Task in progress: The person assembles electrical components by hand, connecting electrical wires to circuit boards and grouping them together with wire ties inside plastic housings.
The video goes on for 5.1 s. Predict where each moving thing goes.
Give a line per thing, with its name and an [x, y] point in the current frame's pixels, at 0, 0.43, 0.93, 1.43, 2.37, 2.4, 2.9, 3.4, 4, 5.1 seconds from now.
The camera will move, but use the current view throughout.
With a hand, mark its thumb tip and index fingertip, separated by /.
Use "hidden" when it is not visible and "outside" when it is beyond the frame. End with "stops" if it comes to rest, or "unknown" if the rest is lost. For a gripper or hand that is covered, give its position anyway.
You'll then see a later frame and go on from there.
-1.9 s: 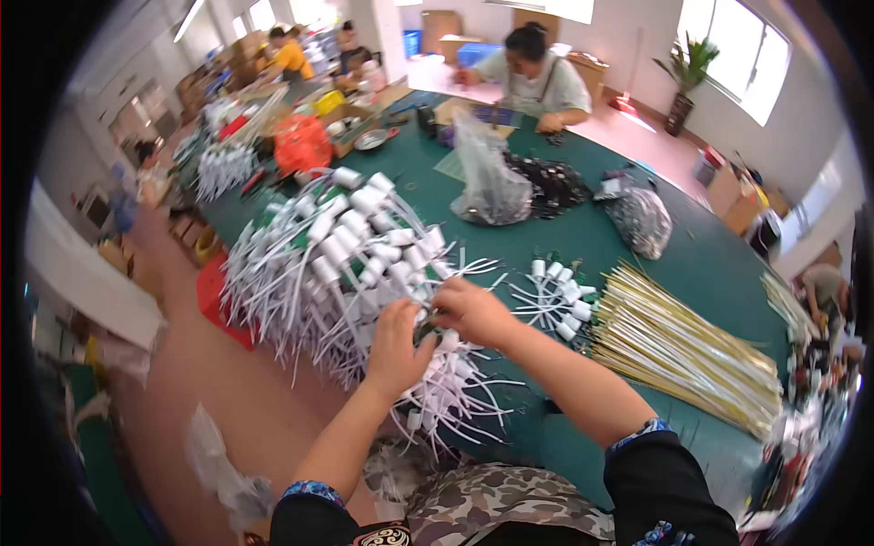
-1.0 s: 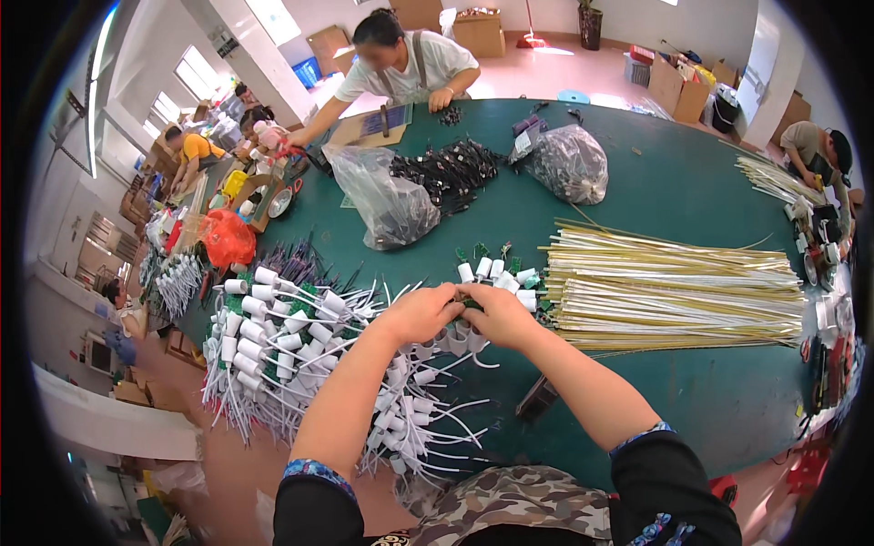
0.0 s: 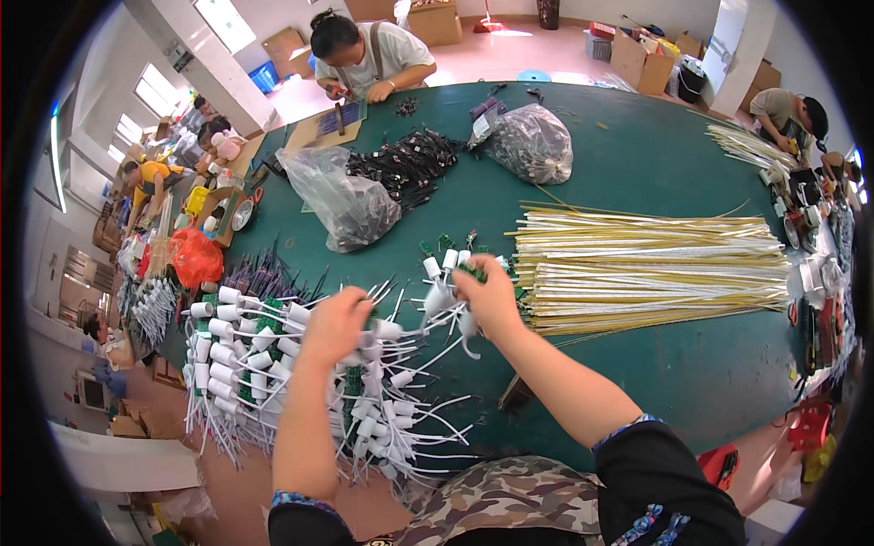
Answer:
short green circuit board strip with white housings and wires: [369, 328] [386, 342] [387, 286] [374, 281] [374, 281] [374, 281] [374, 281] [380, 279] [418, 294] [363, 350]
small bunch of white housings with wires and separate circuit boards: [453, 266] [453, 266] [463, 282] [462, 277] [452, 294] [450, 296] [458, 325] [463, 299] [460, 319] [460, 314]
left hand: [367, 304]/[365, 299] [393, 331]/[388, 327] [395, 285]/[392, 276] [441, 305]/[434, 269] [427, 306]/[431, 301] [422, 305]/[426, 304] [404, 316]/[414, 302] [371, 292]/[368, 281] [420, 300]/[420, 294] [388, 342]/[381, 325]
right hand: [454, 274]/[462, 267] [483, 282]/[489, 276] [487, 334]/[471, 285] [480, 325]/[456, 299] [482, 312]/[462, 288] [476, 318]/[457, 294] [444, 296]/[428, 289] [440, 370]/[427, 355] [439, 296]/[434, 280] [489, 285]/[499, 256]

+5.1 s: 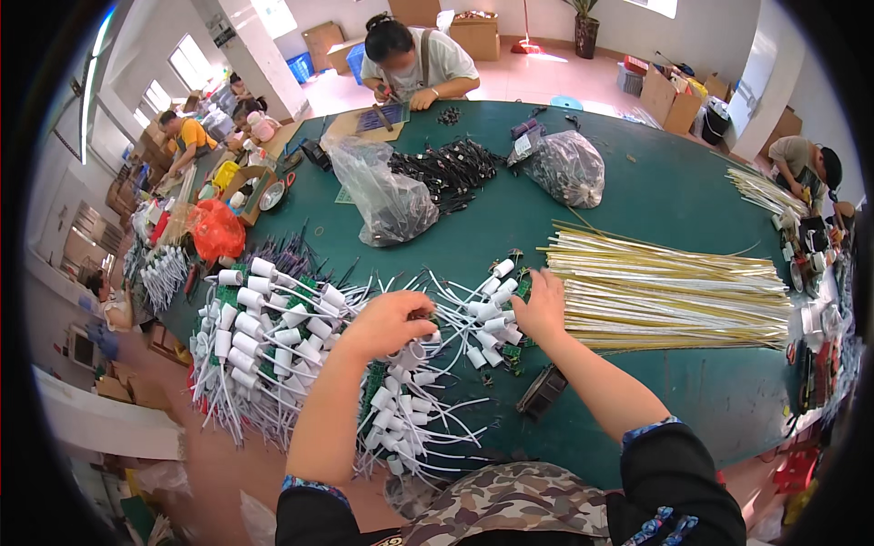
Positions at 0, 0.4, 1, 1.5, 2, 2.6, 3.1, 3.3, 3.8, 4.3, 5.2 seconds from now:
short green circuit board strip with white housings and wires: [417, 332] [470, 320] [473, 320] [462, 333] [469, 344] [464, 355] [469, 348] [475, 343] [468, 348] [468, 342] [466, 328]
small bunch of white housings with wires and separate circuit boards: [494, 317] [499, 298] stops
left hand: [431, 331]/[425, 314] [463, 325]/[463, 310] [478, 314]/[463, 316] [451, 336]/[433, 318] [462, 346]/[467, 342] [467, 367]/[472, 358] [472, 360]/[476, 339] [466, 348]/[468, 338] [470, 358]/[468, 342] [468, 347]/[467, 332] [459, 325]/[467, 324]
right hand: [525, 292]/[538, 266] [478, 323]/[474, 304] [477, 325]/[478, 311] [470, 339]/[474, 326] [475, 348]/[475, 334] [481, 362]/[475, 352] [483, 353]/[483, 339] [474, 346]/[482, 317] [476, 353]/[478, 317] [476, 348]/[475, 315] [464, 331]/[466, 319]

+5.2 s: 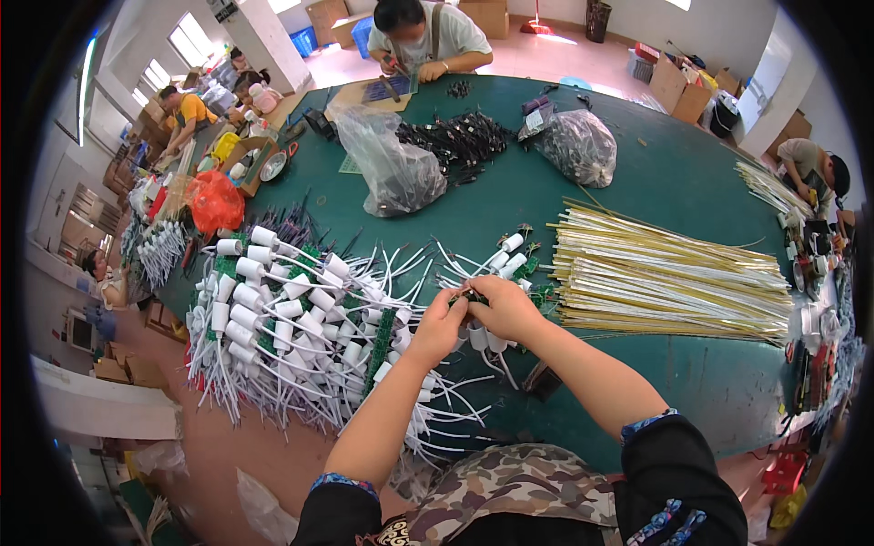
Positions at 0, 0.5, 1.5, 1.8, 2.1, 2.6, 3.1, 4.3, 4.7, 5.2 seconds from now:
short green circuit board strip with white housings and wires: [470, 302] [470, 291] [514, 284] [525, 283] [525, 283] [525, 283] hidden hidden hidden hidden
long green circuit board strip with white housings and wires: [382, 343] [382, 343] [382, 343] [379, 340] [394, 357] [436, 382] [441, 373] [421, 389] [422, 417] [444, 406]
left hand: [462, 299]/[470, 298] [459, 290]/[452, 280] [509, 311]/[506, 283] [408, 366]/[404, 359] [398, 369]/[383, 351] [414, 417]/[402, 370] [446, 402]/[440, 374] [398, 387]/[421, 383] [419, 436]/[405, 402] [440, 426]/[419, 387]
right hand: [468, 304]/[470, 293] [467, 290]/[476, 283] [524, 264]/[524, 244] [401, 329]/[386, 304] [428, 337]/[426, 331] [500, 354]/[485, 351] [507, 331]/[503, 327] [500, 344]/[501, 339] [497, 404]/[478, 335] [462, 426]/[422, 346]

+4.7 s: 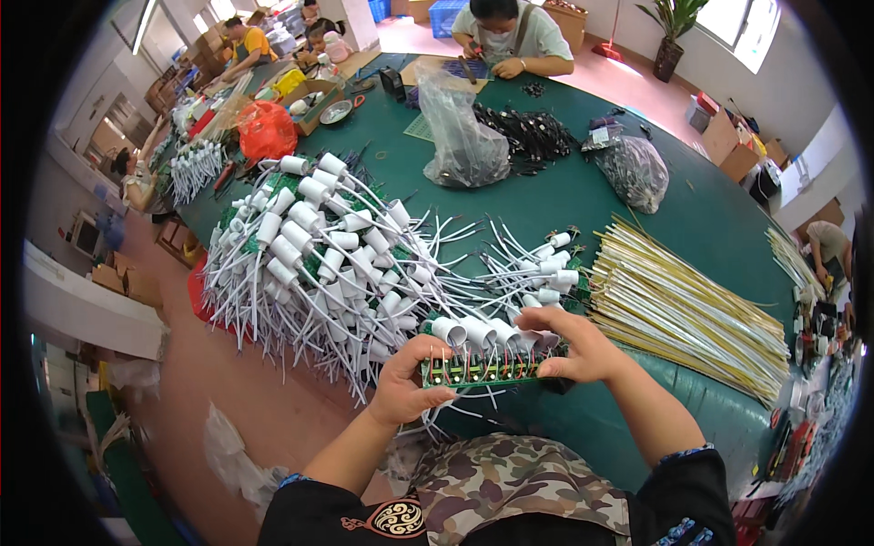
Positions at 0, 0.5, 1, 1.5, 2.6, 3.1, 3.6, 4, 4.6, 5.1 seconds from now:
long green circuit board strip with white housings and wires: [489, 363] [498, 360] [492, 343] [505, 353] [503, 353] [517, 349] [503, 338] [494, 352] [495, 370] [498, 354]
left hand: [453, 395]/[448, 357] [476, 389]/[465, 346] [432, 373]/[426, 338] [460, 393]/[459, 353] [480, 378]/[455, 324] [490, 379]/[447, 309] [463, 366]/[449, 334] [470, 377]/[457, 343] [473, 383]/[478, 360] [459, 373]/[462, 349]
right hand: [538, 376]/[529, 310] [495, 394]/[478, 307] [545, 357]/[537, 323] [551, 363]/[544, 329] [518, 383]/[516, 330] [489, 379]/[492, 360] [559, 362]/[569, 295] [517, 374]/[510, 339] [528, 393]/[530, 362] [593, 345]/[594, 303]

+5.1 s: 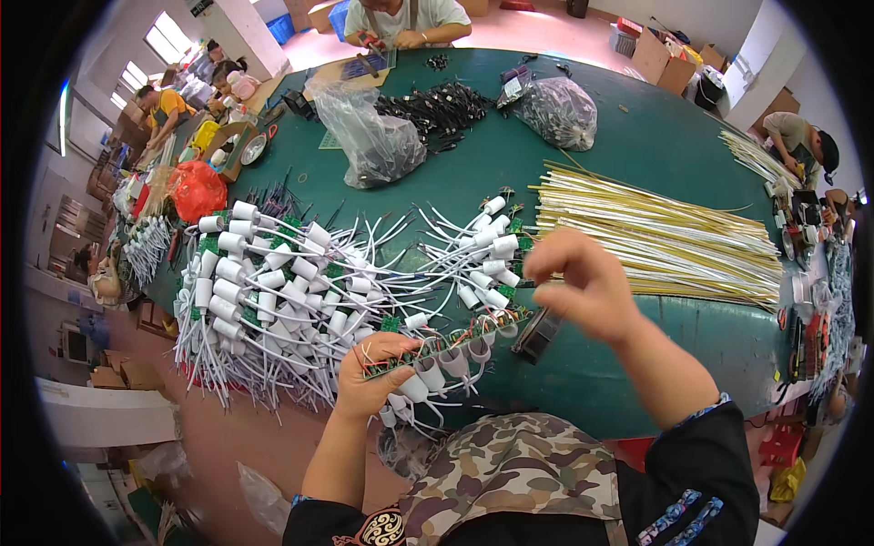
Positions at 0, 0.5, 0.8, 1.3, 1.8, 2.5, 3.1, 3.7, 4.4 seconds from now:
long green circuit board strip with white housings and wires: [445, 347] [459, 359] [457, 353] [458, 352] [461, 377] [396, 363] [411, 340] [398, 309] [387, 320]
left hand: [415, 373]/[410, 350] [430, 393]/[425, 368] [429, 385]/[422, 361] [420, 383]/[411, 355] [433, 409]/[430, 391] [375, 390]/[362, 362] [370, 370]/[359, 347] [349, 316]/[354, 303] [348, 335]/[345, 294]
right hand: [535, 317]/[525, 270] [511, 366]/[489, 334] [506, 350]/[504, 332] [541, 362]/[563, 359] [518, 395]/[477, 345] [460, 356]/[455, 342] [486, 331]/[472, 304] [453, 291]/[447, 268] [440, 290]/[432, 290]

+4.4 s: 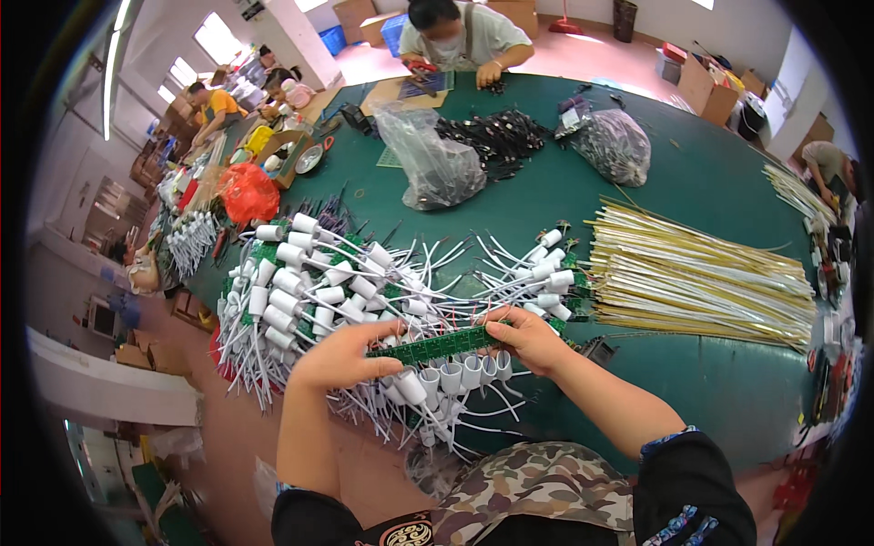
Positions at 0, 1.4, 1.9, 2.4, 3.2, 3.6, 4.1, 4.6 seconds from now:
long green circuit board strip with white housings and wires: [437, 351] [497, 325] [501, 331] [422, 332] [467, 336] [499, 331] [513, 337] [437, 345]
left hand: [399, 364]/[396, 323] [505, 319]/[496, 312] [495, 339]/[496, 320] [430, 314]/[424, 303] [473, 328]/[470, 298] [506, 338]/[508, 288] [514, 332]/[505, 320] [451, 328]/[447, 303]
right hand: [490, 324]/[481, 324] [514, 323]/[518, 316] [505, 337]/[506, 323] [539, 242]/[536, 236] [534, 313]/[521, 284] [507, 343]/[497, 303] [525, 332]/[524, 312] [550, 263]/[549, 252]

